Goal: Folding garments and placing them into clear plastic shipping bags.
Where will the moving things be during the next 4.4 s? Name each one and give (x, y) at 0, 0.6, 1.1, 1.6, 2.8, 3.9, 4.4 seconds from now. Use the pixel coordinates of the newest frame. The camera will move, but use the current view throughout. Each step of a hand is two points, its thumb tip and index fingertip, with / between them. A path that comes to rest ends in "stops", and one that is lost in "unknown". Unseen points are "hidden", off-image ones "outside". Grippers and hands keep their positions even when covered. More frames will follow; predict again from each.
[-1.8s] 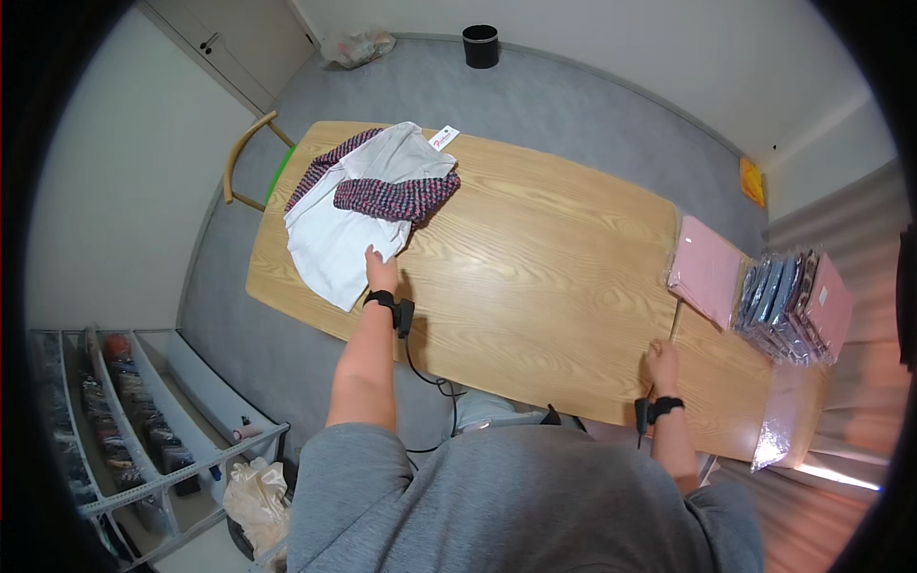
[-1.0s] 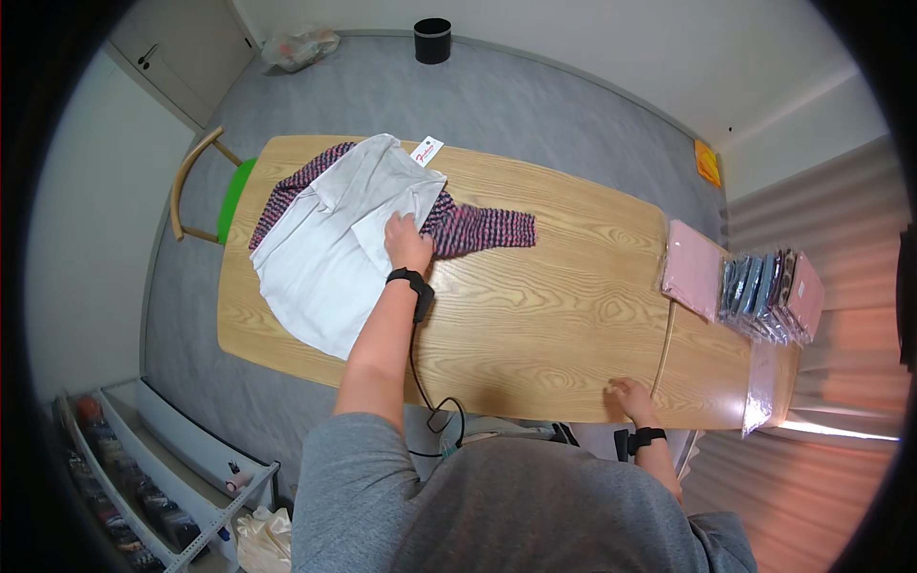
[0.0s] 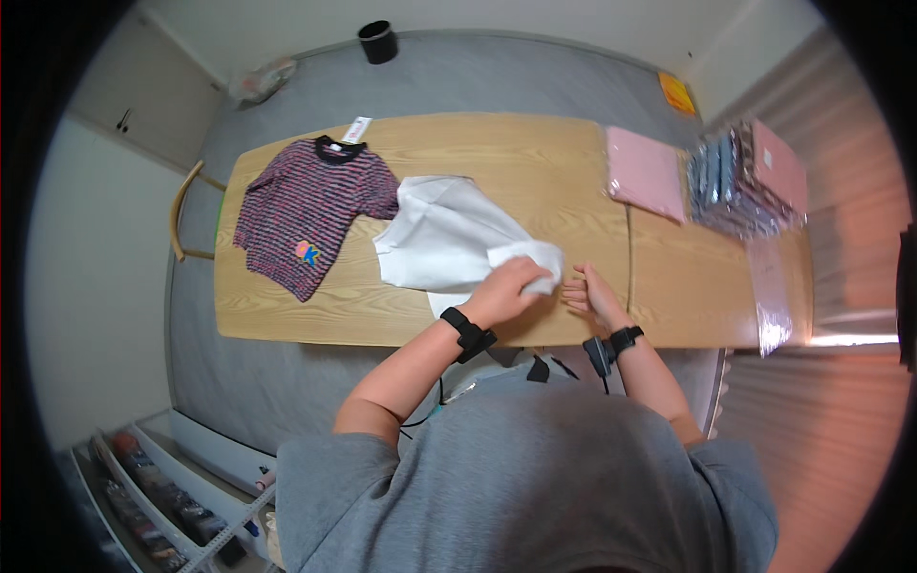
white T-shirt: (456, 241) (511, 290) (510, 291) (522, 180) (514, 198) (504, 247) (502, 259)
left hand: (539, 293)/(546, 275) (453, 271)/(445, 247) (444, 269)/(435, 269) (398, 136)/(396, 132) (417, 133)/(401, 115) (442, 318)/(446, 313) (442, 342)/(446, 334)
right hand: (583, 265)/(567, 272) (579, 336)/(575, 328) (585, 239)/(582, 233) (713, 191)/(712, 177) (631, 139)/(642, 113) (594, 326)/(587, 322) (594, 338)/(589, 338)

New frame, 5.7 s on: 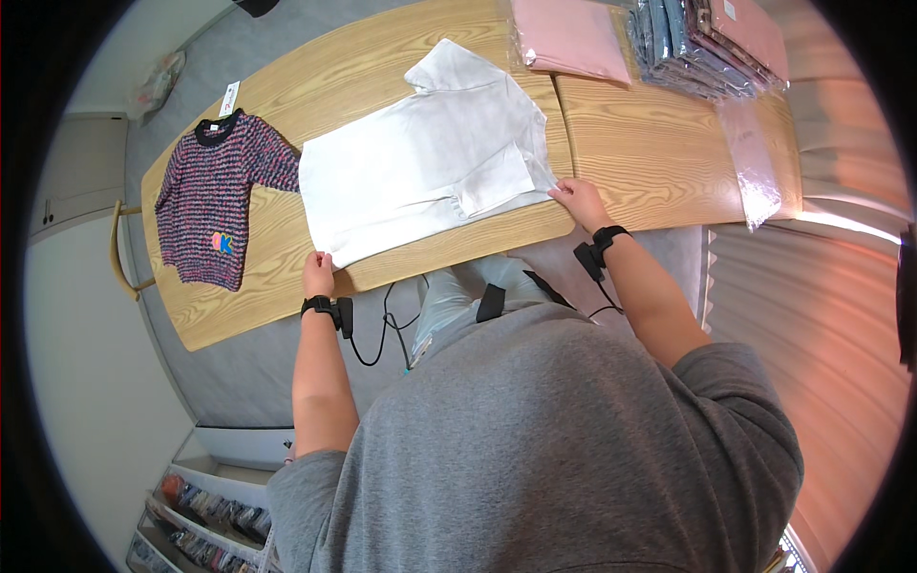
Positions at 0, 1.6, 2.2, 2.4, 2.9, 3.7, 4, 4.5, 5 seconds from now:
white T-shirt: (427, 160) (440, 153) (451, 157) (445, 153) (439, 156) (433, 155) (430, 159) (427, 161) (423, 170)
left hand: (328, 253)/(325, 257) (437, 221)/(443, 212) (460, 149)/(463, 142) (445, 167)/(448, 148) (432, 219)/(437, 212) (423, 221)/(431, 209) (374, 244)/(367, 218) (293, 181)/(293, 161) (238, 226)/(236, 225)
right hand: (549, 192)/(554, 192) (546, 201)/(552, 197) (548, 201)/(555, 198) (547, 201)/(553, 198) (549, 202)/(554, 198) (524, 208)/(527, 187) (500, 222)/(491, 196) (508, 119)/(506, 105) (486, 97)/(484, 81)

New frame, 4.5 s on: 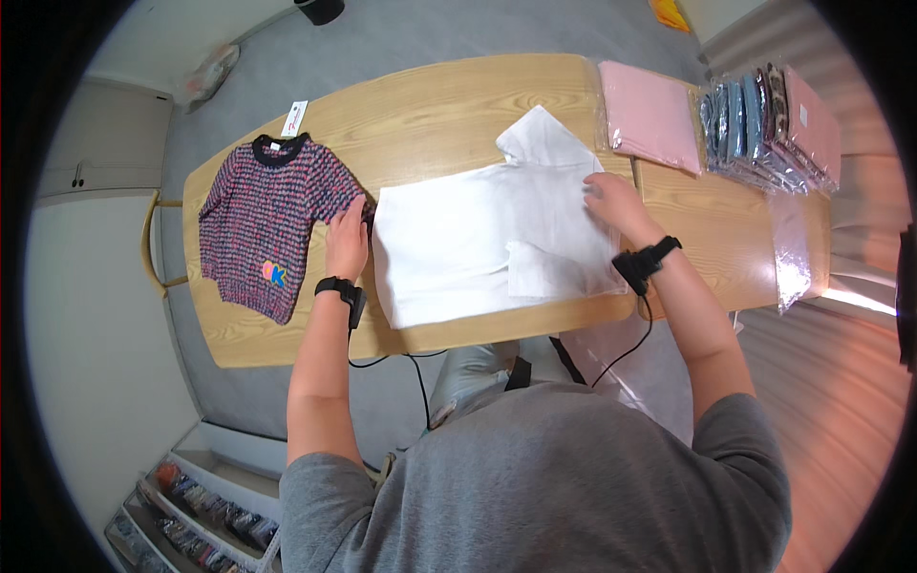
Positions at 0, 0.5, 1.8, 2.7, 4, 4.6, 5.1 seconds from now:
white T-shirt: (502, 229) (491, 234) (499, 260) (506, 250) (524, 252) (503, 254) (496, 255)
pink and navy striped sweater: (265, 222) (246, 230) (246, 239) stops
left hand: (359, 226)/(361, 205) (290, 258)/(288, 255) (398, 264)/(405, 255) (558, 263)/(564, 251) (528, 231)/(520, 210) (399, 263)/(376, 258) (390, 263)/(392, 275)
right hand: (586, 200)/(585, 184) (562, 169)/(562, 151) (581, 242)/(583, 237) (617, 200)/(611, 191) (599, 196)/(604, 193) (515, 262)/(513, 232) (522, 257)/(518, 228)

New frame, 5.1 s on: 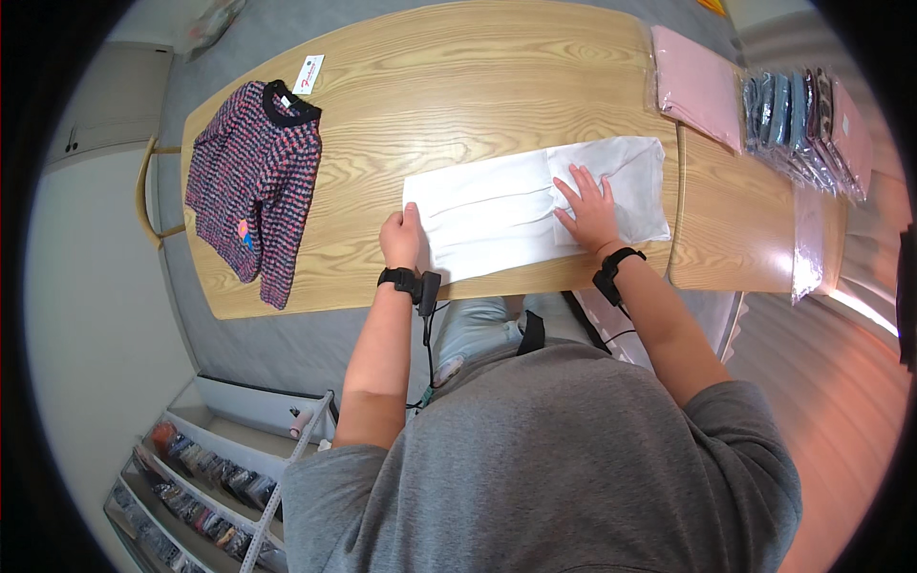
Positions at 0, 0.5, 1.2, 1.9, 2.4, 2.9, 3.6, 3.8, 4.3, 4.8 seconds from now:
white T-shirt: (530, 205) (528, 207) (587, 198) (694, 213) (669, 198) (673, 199) (657, 191) (652, 189) (685, 198) (685, 198)
left hand: (414, 205)/(414, 218) (439, 211)/(438, 216) (447, 190)/(450, 192) (630, 158)/(620, 154) (572, 225)/(585, 196) (557, 179)/(556, 146) (552, 150)/(545, 155) (545, 152)/(538, 156) (586, 202)/(590, 173) (587, 211)/(587, 172)
right hand: (557, 210)/(556, 179) (533, 210)/(538, 178) (525, 209)/(532, 180) (668, 201)/(635, 193) (644, 210)/(639, 207) (640, 151)/(647, 147) (647, 138)/(650, 142) (646, 137)/(648, 141) (607, 176)/(616, 151) (624, 199)/(640, 176)

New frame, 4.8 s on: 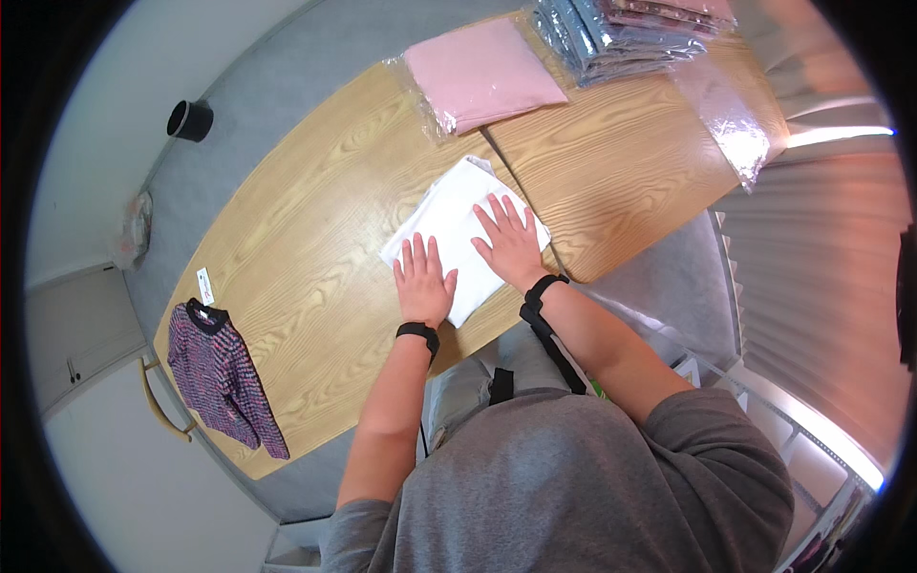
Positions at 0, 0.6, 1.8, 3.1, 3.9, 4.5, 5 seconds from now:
white T-shirt: (463, 236) (463, 236) (461, 240) (420, 247) (454, 246) (478, 240) (469, 232)
clear plastic bag: (721, 122) (721, 122) (712, 118) (339, 228) (326, 305) stops
left hand: (451, 271)/(428, 240) (402, 282)/(373, 257) (506, 249)/(483, 218) (350, 318)/(337, 309) (299, 359)/(284, 355) (462, 310)/(474, 281) (457, 298)/(455, 271)
right hand: (474, 239)/(475, 207) (653, 231)/(661, 217) (696, 148)/(697, 148) (541, 223)/(538, 226) (514, 224)/(520, 224) (538, 218)/(541, 225) (526, 270)/(504, 242)

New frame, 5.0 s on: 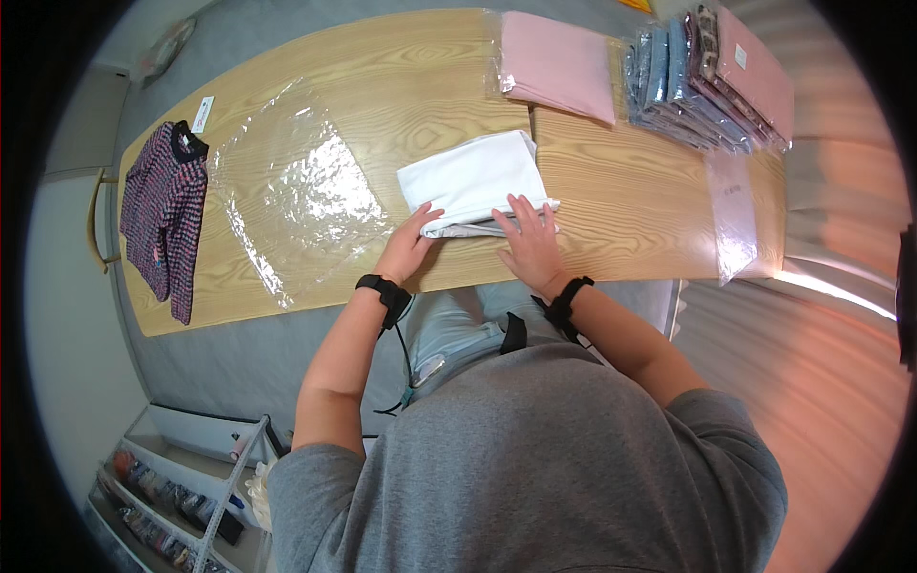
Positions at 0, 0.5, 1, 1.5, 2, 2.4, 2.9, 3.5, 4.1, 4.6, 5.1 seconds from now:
white T-shirt: (473, 183) (459, 186) (459, 194) (449, 191) (486, 191) (488, 194) (443, 220) (437, 174) (423, 177) (426, 188) (420, 157)
clear plastic bag: (301, 193) (301, 193) (301, 193) (301, 190) (340, 162) (359, 148) (363, 141) (397, 142) (399, 138) (407, 151) (419, 153)
left hand: (427, 239)/(439, 213) (405, 208)/(399, 201) (435, 209)/(440, 192) (337, 250)/(324, 234) (381, 230)/(349, 212) (399, 239)/(395, 215) (376, 233)/(368, 197) (414, 242)/(413, 192) (423, 245)/(428, 213) (410, 261)/(398, 273) (411, 258)/(408, 273)
right hand: (503, 245)/(499, 207) (490, 212)/(480, 205) (485, 194)/(475, 184) (499, 217)/(487, 206) (516, 228)/(513, 212) (510, 229)/(511, 214) (474, 253)/(473, 239) (444, 200)/(451, 193) (454, 180)/(464, 166) (450, 184)/(450, 180) (453, 163)/(439, 165)

